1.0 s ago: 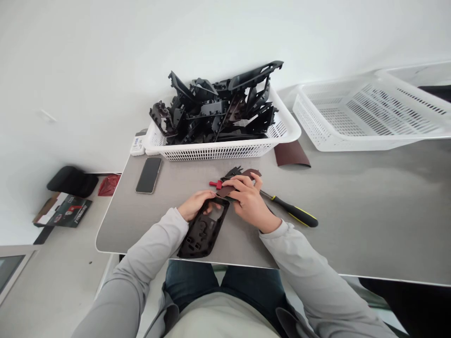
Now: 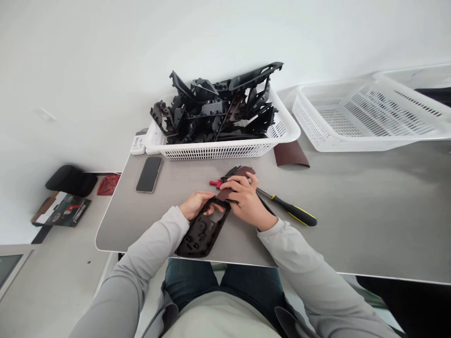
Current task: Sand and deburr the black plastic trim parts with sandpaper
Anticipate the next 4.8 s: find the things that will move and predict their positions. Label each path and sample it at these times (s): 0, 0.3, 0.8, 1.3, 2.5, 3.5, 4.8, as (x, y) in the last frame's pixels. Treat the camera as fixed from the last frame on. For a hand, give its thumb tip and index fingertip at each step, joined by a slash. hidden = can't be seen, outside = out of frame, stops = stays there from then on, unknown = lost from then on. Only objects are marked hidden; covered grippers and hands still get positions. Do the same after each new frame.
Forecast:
black plastic trim part: (203, 229) (203, 230) (204, 230) (208, 229) (207, 227) (209, 220) (211, 221)
folded brown sandpaper: (237, 183) (236, 183) (245, 182) (242, 182) (244, 183) (256, 177) (236, 191)
left hand: (216, 193)/(221, 201) (215, 195)/(221, 201) (219, 195)/(222, 200) (219, 191)/(224, 198) (229, 206)/(229, 200) (213, 183)/(216, 186) (227, 206)/(232, 191)
right hand: (231, 196)/(222, 202) (230, 196)/(223, 203) (235, 192)/(225, 197) (232, 192)/(223, 198) (232, 192)/(224, 199) (255, 177)/(252, 165) (231, 196)/(219, 193)

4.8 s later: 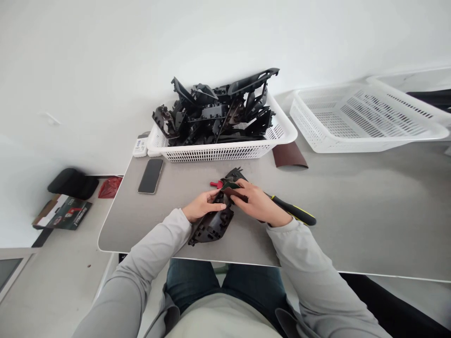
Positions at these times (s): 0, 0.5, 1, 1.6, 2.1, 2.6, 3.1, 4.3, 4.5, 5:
black plastic trim part: (212, 222) (212, 222) (210, 215) (210, 212) (211, 223) (209, 225) (207, 227) (214, 220) (215, 206) (219, 205)
folded brown sandpaper: (236, 192) (233, 193) (243, 196) (235, 202) (232, 206) (230, 197) (229, 198) (235, 211) (238, 204) (238, 197)
left hand: (228, 207)/(232, 192) (228, 208)/(232, 193) (215, 183)/(215, 191) (209, 181)/(208, 188) (221, 194)/(213, 190) (219, 188)/(214, 190) (220, 190)/(215, 192) (214, 187)/(210, 185) (211, 188)/(215, 184) (210, 192)/(210, 194)
right hand: (231, 196)/(220, 194) (230, 197)/(221, 197) (236, 184)/(234, 189) (228, 189)/(224, 186) (224, 194)/(219, 190) (225, 199)/(216, 198) (225, 201)/(216, 200) (222, 202)/(217, 196) (226, 194)/(223, 187) (226, 190)/(225, 185)

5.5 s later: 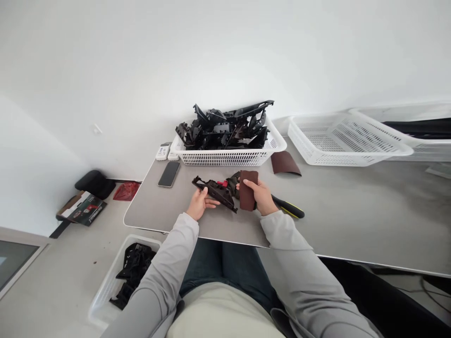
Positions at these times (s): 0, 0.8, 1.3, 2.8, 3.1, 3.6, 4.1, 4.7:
black plastic trim part: (216, 193) (211, 190) (208, 189) stops
folded brown sandpaper: (248, 190) (240, 212) (237, 217) (241, 219) stops
left hand: (211, 186)/(208, 188) (225, 199)/(223, 198) (223, 193)/(224, 196) (229, 203)/(225, 200) (227, 201)/(222, 197) (228, 202)/(225, 201) (222, 200)/(215, 196) (224, 199)/(218, 197)
right hand: (241, 180)/(241, 179) (236, 201)/(234, 199) (232, 204)/(228, 203) (236, 206)/(232, 205) (231, 209)/(227, 207) (235, 208)/(231, 208) stops

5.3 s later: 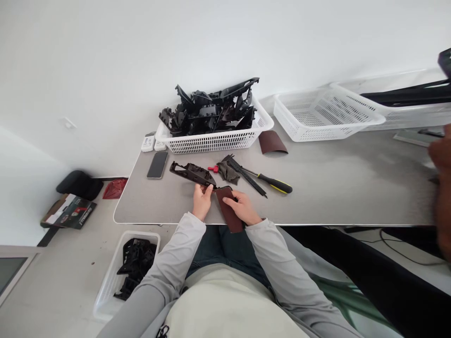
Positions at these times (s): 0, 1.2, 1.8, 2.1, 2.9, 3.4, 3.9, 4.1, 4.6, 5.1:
black plastic trim part: (194, 175) (207, 174) (207, 174) (207, 174) (209, 174) (208, 175) (207, 174) (210, 172) (216, 176) (215, 176)
folded brown sandpaper: (230, 208) (230, 206) (231, 210) (231, 211) (225, 208) (226, 205) (225, 204) (230, 197) (231, 197) (231, 206)
left hand: (214, 184)/(209, 181) (216, 188)/(215, 186) (217, 188)/(211, 187) (218, 189)/(208, 187) (211, 190)/(201, 187) (211, 192)/(201, 187) (212, 189)/(199, 188) (214, 187)/(198, 190) (213, 187)/(203, 179) (214, 187)/(201, 177)
right hand: (223, 197)/(219, 197) (226, 193)/(223, 192) (226, 197)/(222, 196) (226, 198)/(222, 197) (220, 196)/(216, 196) (221, 192)/(218, 195) (220, 192)/(217, 192) (228, 186)/(226, 184) (230, 185)/(227, 184) (227, 191)/(222, 190)

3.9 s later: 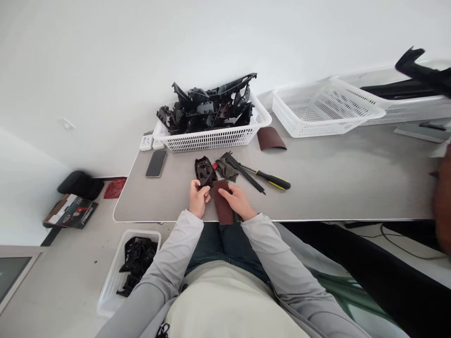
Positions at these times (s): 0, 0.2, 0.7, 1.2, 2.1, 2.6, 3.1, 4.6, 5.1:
black plastic trim part: (205, 172) (209, 170) (215, 174) (214, 174) (209, 174) (209, 175) (208, 174) (202, 179) (198, 180)
folded brown sandpaper: (223, 202) (229, 195) (230, 195) (229, 203) (226, 196) (224, 203) (223, 207) (231, 199) (231, 203)
left hand: (210, 186)/(198, 186) (212, 185)/(196, 188) (211, 185)/(202, 177) (213, 185)/(199, 175) (206, 181)/(200, 177) (209, 183)/(199, 176) (206, 182)/(199, 176) (193, 181)/(182, 175) (210, 180)/(211, 181)
right hand: (219, 189)/(216, 189) (227, 183)/(225, 182) (229, 182)/(225, 182) (225, 188)/(221, 187) (223, 184)/(219, 183) (219, 189)/(214, 188) (218, 192)/(214, 192) (229, 184)/(225, 184) (227, 189)/(223, 189)

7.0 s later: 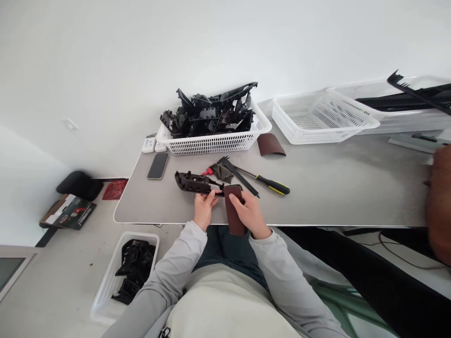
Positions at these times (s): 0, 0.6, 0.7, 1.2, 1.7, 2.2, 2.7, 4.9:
black plastic trim part: (199, 184) (197, 182) (200, 183) (201, 183) (201, 183) (205, 180) (208, 181) (215, 200)
folded brown sandpaper: (235, 209) (234, 212) (234, 206) (231, 210) (234, 220) (235, 214) stops
left hand: (216, 190)/(212, 189) (213, 188)/(210, 187) (212, 188)/(209, 187) (221, 193)/(212, 190) (213, 188)/(210, 191) (214, 191)/(209, 189) (215, 191)/(211, 189) (205, 186)/(207, 189)
right hand: (231, 194)/(226, 196) (227, 196)/(224, 198) (230, 193)/(225, 191) (227, 195)/(222, 194) (225, 202)/(220, 207) (229, 199)/(225, 199) (225, 202)/(220, 204) (230, 197)/(226, 198)

